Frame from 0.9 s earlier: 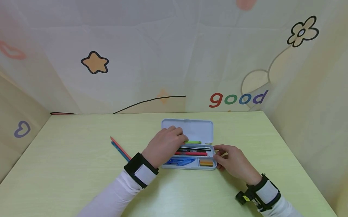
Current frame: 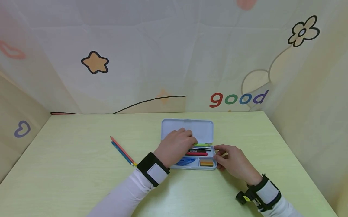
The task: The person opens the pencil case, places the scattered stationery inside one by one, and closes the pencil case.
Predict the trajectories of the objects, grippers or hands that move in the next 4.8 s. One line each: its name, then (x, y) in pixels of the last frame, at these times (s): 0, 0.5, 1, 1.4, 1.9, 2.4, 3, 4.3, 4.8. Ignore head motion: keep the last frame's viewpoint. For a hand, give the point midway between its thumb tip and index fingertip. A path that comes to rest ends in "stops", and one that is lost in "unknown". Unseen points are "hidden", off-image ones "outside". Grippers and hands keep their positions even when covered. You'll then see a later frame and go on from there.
lime green pen: (199, 145) (200, 149) (200, 151) (200, 153) (199, 153) (198, 154) (197, 155) (191, 154) (191, 154)
left hand: (194, 146) (195, 148) (196, 150) (196, 151) (196, 152) (196, 153) (196, 153) (183, 144) (170, 142)

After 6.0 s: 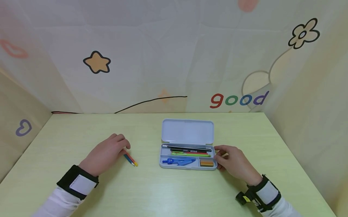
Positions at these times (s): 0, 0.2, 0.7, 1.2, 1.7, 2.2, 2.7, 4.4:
blue pencil: (127, 157) (127, 157) (125, 157) (124, 158) (124, 157) (126, 156) (130, 155) (150, 144)
left hand: (132, 148) (130, 150) (129, 152) (128, 154) (128, 154) (130, 153) (132, 152) (151, 143)

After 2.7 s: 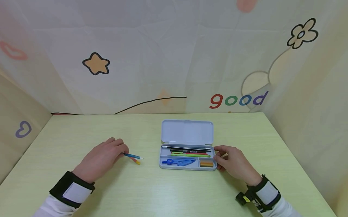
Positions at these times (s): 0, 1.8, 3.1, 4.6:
blue pencil: (129, 156) (150, 145) (177, 138) (194, 142)
left hand: (132, 153) (151, 144) (174, 137) (192, 141)

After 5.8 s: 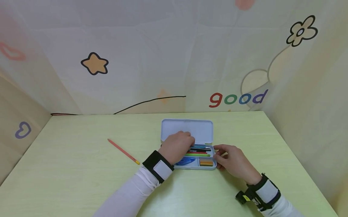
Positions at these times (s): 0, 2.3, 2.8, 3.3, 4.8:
blue pencil: (196, 147) (195, 151) (190, 151) stops
left hand: (192, 145) (193, 150) (191, 147) (188, 146) (149, 141)

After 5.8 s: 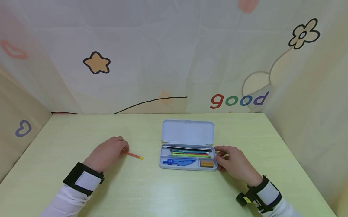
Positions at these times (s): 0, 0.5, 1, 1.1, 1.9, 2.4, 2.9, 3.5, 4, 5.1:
coral pencil with yellow eraser cap: (129, 154) (130, 154) (129, 153) (129, 153) (130, 149) (134, 146) (139, 144) (148, 142) (155, 139) (173, 138)
left hand: (131, 151) (130, 151) (130, 152) (130, 152) (130, 149) (134, 147) (139, 145) (146, 142) (152, 140) (168, 138)

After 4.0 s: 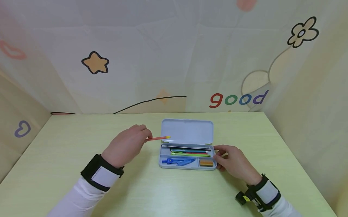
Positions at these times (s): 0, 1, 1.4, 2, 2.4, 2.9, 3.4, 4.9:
coral pencil with yellow eraser cap: (154, 139) (172, 137) (179, 138) (188, 139) (192, 140) (194, 142) (194, 144) (194, 149)
left hand: (151, 140) (168, 138) (175, 138) (184, 139) (188, 139) (189, 140) (190, 143) (191, 147)

